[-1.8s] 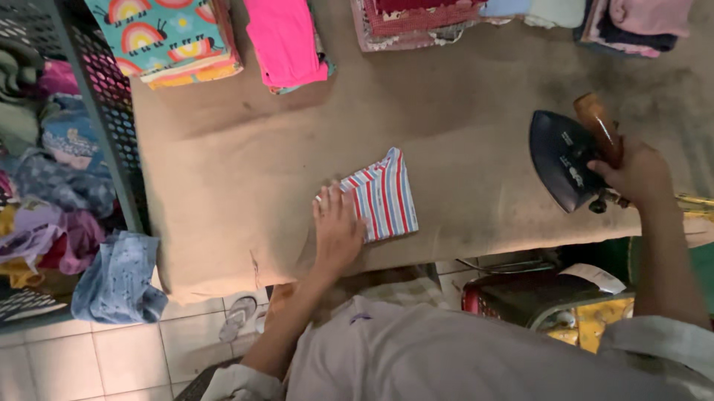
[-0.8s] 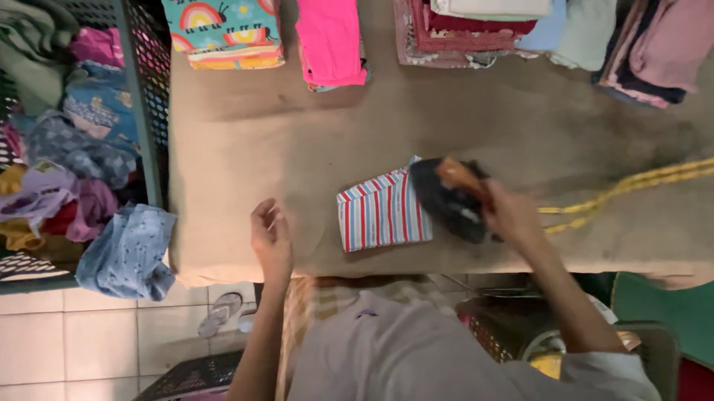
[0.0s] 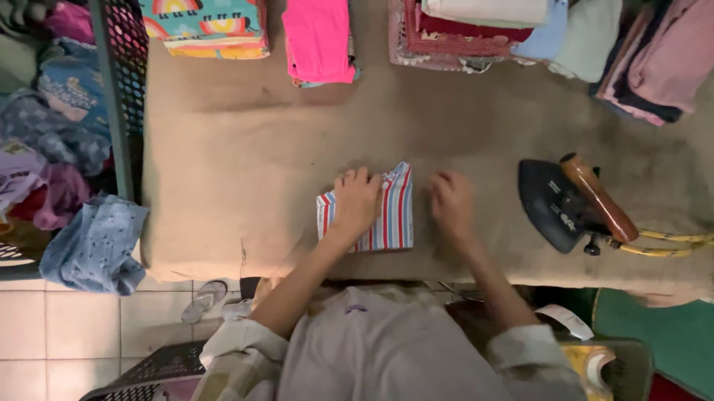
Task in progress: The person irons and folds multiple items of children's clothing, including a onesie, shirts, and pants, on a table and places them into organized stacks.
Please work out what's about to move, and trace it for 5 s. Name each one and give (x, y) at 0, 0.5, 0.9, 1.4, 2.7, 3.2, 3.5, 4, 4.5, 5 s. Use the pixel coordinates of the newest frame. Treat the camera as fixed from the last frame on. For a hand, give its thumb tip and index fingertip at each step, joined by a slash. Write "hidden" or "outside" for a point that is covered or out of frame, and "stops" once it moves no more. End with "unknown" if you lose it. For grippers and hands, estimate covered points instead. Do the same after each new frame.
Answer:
red, white and blue striped garment: (374, 214) (365, 216) (360, 217) (358, 222) (341, 184) (290, 100) (290, 100) (290, 100) hidden hidden
folded stack with bright pink top: (319, 40) (319, 40) (319, 40) (319, 40) (319, 40) (319, 40) (323, 23) (354, 72) (336, 155) (341, 162)
left hand: (381, 192)/(379, 182) (387, 205)/(377, 185) (381, 204)/(374, 188) (385, 202)/(369, 185) (336, 168)/(326, 148) (290, 42)/(270, 30) (308, 22)/(283, 24) (325, 82)/(304, 69) (315, 162)/(302, 151) (319, 153)/(304, 149)
right hand: (437, 193)/(438, 176) (392, 180)/(386, 175) (399, 178)/(392, 170) (384, 179)/(381, 174) (390, 187)/(394, 182) (368, 100)/(384, 94) (328, 9)/(339, 25) (358, 69)/(357, 58) (340, 151)/(355, 140) (348, 156)/(356, 151)

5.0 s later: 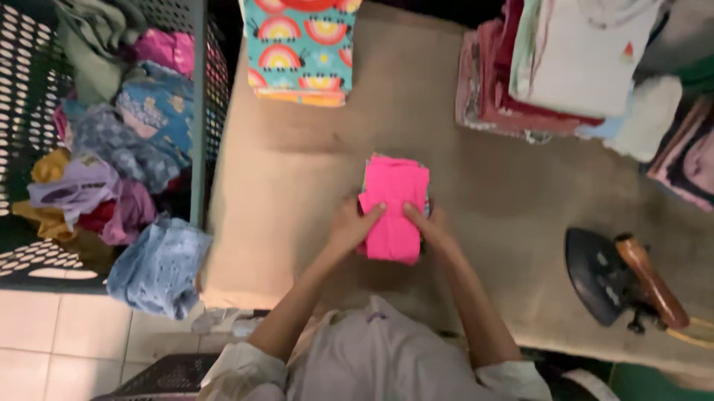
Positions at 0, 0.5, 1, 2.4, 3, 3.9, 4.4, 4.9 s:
black iron with wooden handle: (611, 277) hidden hidden (604, 268) outside stops
folded stack with bright pink top: (394, 208) (440, 43) (410, 45) stops
blue-gray floral garment: (125, 146) (125, 146) (125, 146) (301, 158) (420, 220) (563, 249) (583, 271) (473, 246)
blue animal-print garment with yellow cuffs: (158, 105) (158, 105) (148, 102) (388, 241) (451, 278) (375, 261) (301, 238) (260, 238)
pale pink garment: hidden hidden hidden hidden (348, 290) (269, 295) (203, 305) (203, 305)
left hand: (384, 205)/(366, 196) (417, 109)/(400, 73) (151, 100)/(144, 89) (353, 278)/(346, 205) (411, 274)/(384, 213) (316, 240)/(295, 213) (264, 220)/(257, 216) (402, 282)/(408, 263)
right hand: (407, 207)/(411, 200) (453, 58)/(451, 48) (427, 137)/(449, 110) (621, 242)/(643, 240) (521, 246)/(535, 241) (636, 273)/(653, 259) (544, 322)/(554, 303) (484, 297)/(472, 281)

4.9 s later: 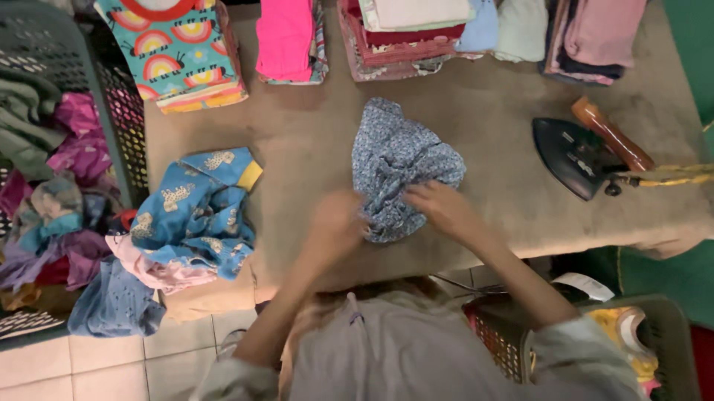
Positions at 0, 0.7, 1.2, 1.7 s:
blue-gray floral garment: (399, 167) (440, 139) (406, 146) (417, 137)
left hand: (353, 221)/(349, 201) (348, 7)/outside (319, 59)/(318, 31) (429, 168)/(421, 143)
right hand: (428, 207)/(412, 197) (496, 203)/(510, 164) (468, 135)/(487, 89) (463, 181)/(488, 165)

